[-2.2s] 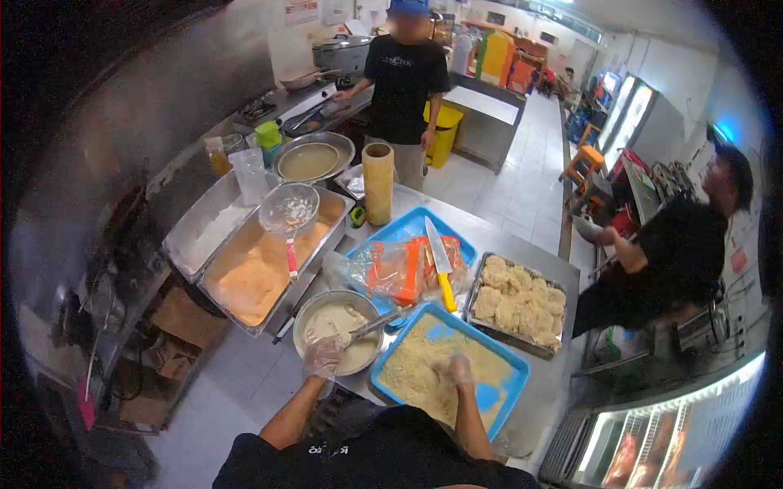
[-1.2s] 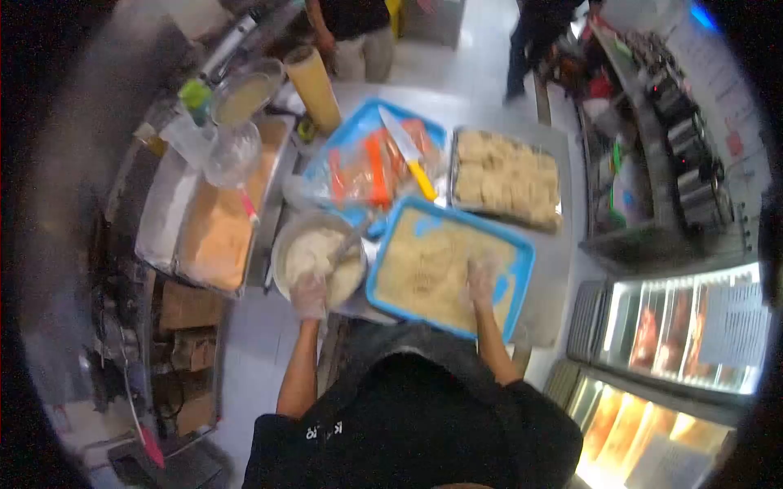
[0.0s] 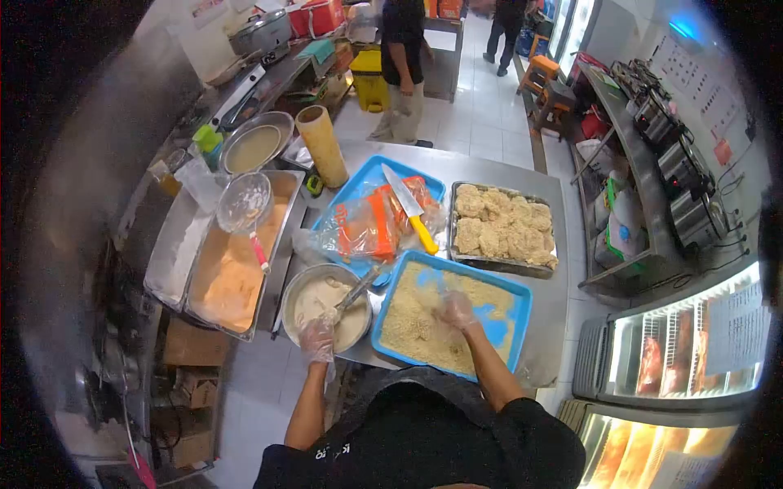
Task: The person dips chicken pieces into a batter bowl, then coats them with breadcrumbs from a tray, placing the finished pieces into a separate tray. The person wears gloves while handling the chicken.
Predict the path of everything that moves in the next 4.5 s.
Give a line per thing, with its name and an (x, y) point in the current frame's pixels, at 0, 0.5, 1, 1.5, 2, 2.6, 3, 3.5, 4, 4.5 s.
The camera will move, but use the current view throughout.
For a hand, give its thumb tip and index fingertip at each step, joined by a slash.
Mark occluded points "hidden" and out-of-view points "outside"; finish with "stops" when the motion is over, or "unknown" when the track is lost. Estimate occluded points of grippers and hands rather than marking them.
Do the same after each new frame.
breaded chicken piece: (443, 315) (449, 314) (461, 306) (472, 309) (537, 247) (541, 209) stops
left hand: (323, 327)/(323, 320) (322, 331)/(319, 323) (329, 325)/(327, 323) (319, 328)/(322, 322) (323, 323)/(322, 326) (319, 331)/(318, 330) (323, 331)/(321, 323) (322, 327)/(314, 320) (312, 331)/(301, 315) (304, 312)/(302, 315)
right hand: (434, 311)/(442, 300) (448, 318)/(445, 313) (464, 309)/(463, 305) (475, 313)/(479, 307) (535, 251)/(531, 249) (541, 215)/(545, 215) (550, 221)/(553, 220) (373, 284)/(370, 275) (359, 288)/(359, 276) (365, 281)/(368, 268)

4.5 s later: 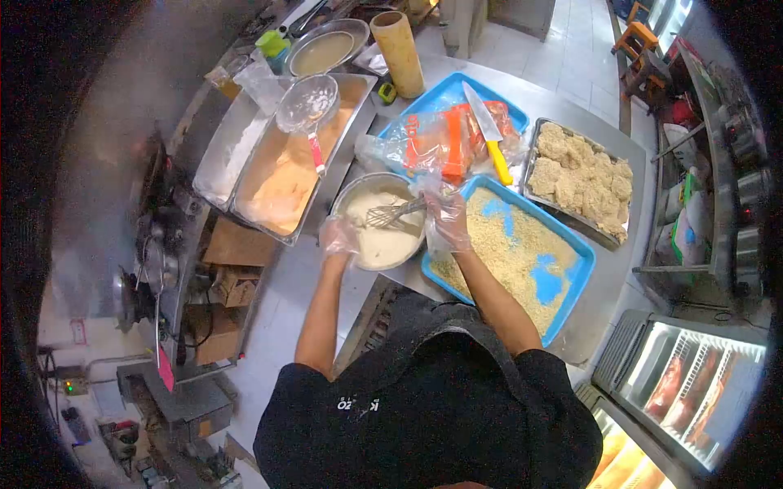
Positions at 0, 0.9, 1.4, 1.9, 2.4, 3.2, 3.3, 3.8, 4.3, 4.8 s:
battered chicken piece: hidden (354, 228) (357, 216) (373, 222) (379, 225) (371, 227) (370, 226) (374, 224) (366, 219) (369, 219)
metal whisk: (406, 208) (403, 216) (427, 218) (422, 220) (424, 223) (430, 218) (431, 218) (432, 218) (434, 211) (425, 221)
left hand: (354, 222)/(352, 225) (353, 227)/(349, 225) (346, 213)/(344, 207) (371, 218)/(367, 209) (376, 233)/(377, 214) (370, 229)/(364, 216) (369, 231)/(365, 218) (373, 222)/(371, 216) (365, 220)/(355, 213) (365, 228)/(364, 219)
right hand: (427, 199)/(433, 186) (439, 203)/(438, 195) (468, 210)/(464, 204) (465, 210)/(460, 207) (463, 214)/(460, 206) (477, 208)/(468, 204) (478, 208)/(469, 204) (481, 207)/(477, 199) (485, 208)/(484, 197) (460, 213)/(463, 202)

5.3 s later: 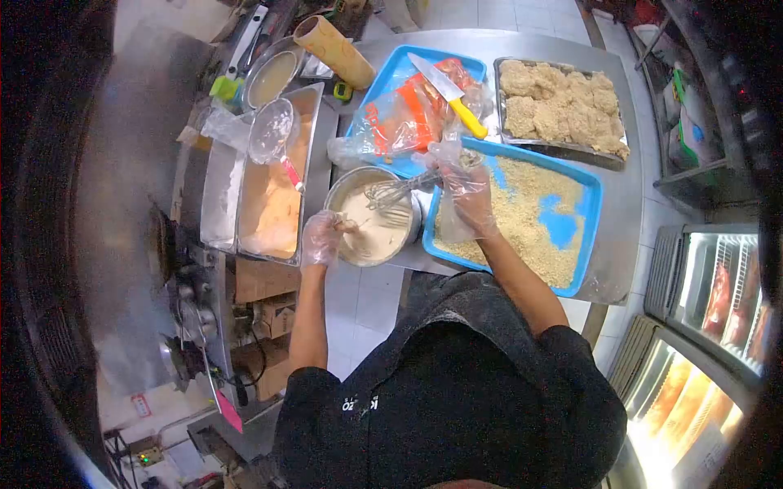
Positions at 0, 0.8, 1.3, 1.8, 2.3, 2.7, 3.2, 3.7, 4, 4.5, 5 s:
battered chicken piece: (346, 225) (347, 223) (350, 229) (346, 233) (346, 230) (342, 223) (338, 213) (352, 212) (342, 210) (342, 212) (330, 213)
metal whisk: (409, 186) (402, 195) (391, 201) stops
left hand: (343, 227)/(342, 217) (339, 226)/(334, 218) (341, 230)/(337, 230) (343, 234)/(342, 229) (340, 234)/(337, 227) (336, 230)/(331, 222) (330, 218)/(328, 211) (346, 215)/(338, 207) (334, 213)/(330, 204) (334, 211)/(328, 206) (323, 215)/(318, 210)
right hand: (438, 171)/(440, 159) (427, 170)/(434, 153) (593, 242)/(591, 236) (598, 230)/(596, 229) (595, 235)/(594, 236) stops

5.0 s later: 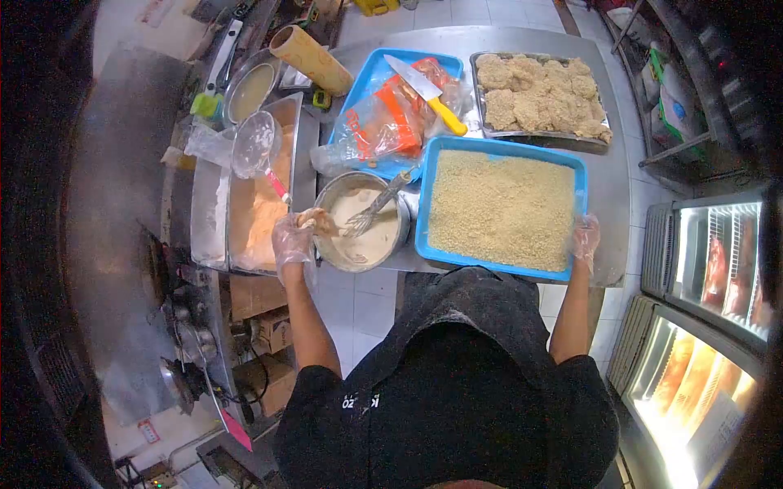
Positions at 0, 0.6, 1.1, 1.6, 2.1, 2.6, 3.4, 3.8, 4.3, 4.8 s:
battered chicken piece: (318, 221) (350, 199) (336, 201) (329, 207) (314, 213) (473, 216) (497, 206) (491, 203) (501, 201) (498, 200)
left hand: (311, 224)/(306, 219) (344, 205)/(338, 201) (326, 206)/(322, 196) (319, 212)/(313, 203) (309, 218)/(306, 206) (452, 219)/(453, 198) (363, 240)/(355, 233) stops
right hand: (580, 218)/(579, 220) (579, 216)/(580, 220) (581, 219)/(580, 218) (577, 220)/(578, 218) (578, 219)/(578, 216) (583, 222)/(588, 215) (528, 204)/(537, 187) (482, 208)/(499, 178) (512, 212)/(525, 195) (482, 189)/(501, 176)

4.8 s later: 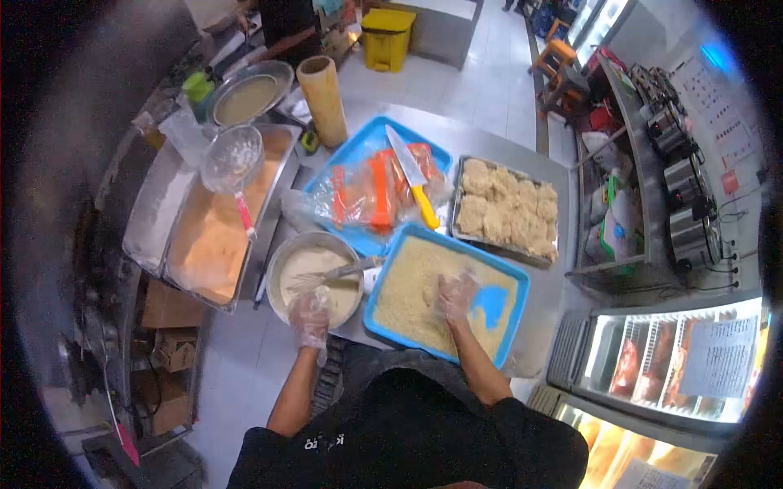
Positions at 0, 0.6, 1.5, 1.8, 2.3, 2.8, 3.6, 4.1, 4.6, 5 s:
battered chicken piece: (448, 293) (454, 287) (432, 295) (433, 298) (445, 303) (437, 287) (430, 291) (429, 299) (429, 299) (424, 291)
right hand: (437, 281)/(456, 273) (452, 283)/(459, 276) (420, 284)/(435, 258) (435, 291)/(447, 283) (446, 296)/(452, 284) (452, 297)/(458, 290) (414, 280)/(433, 253) (458, 273)/(459, 265) (436, 254)/(441, 259) (408, 284)/(418, 267)

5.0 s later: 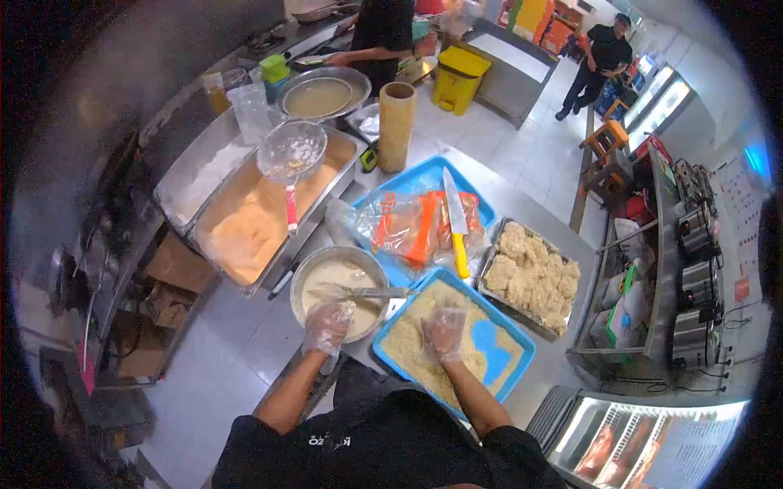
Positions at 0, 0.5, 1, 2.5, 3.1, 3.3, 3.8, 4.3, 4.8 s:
battered chicken piece: (440, 333) (448, 321) (455, 318) (433, 324) (420, 325) (418, 323) (440, 322) (449, 340) (453, 347)
right hand: (426, 322)/(440, 309) (429, 319)/(443, 308) (436, 315)/(455, 303) (423, 318)/(432, 311) (406, 326)/(417, 316) (405, 324)/(416, 315) (431, 308)/(437, 309) (461, 326)/(460, 324) (474, 324)/(474, 327)

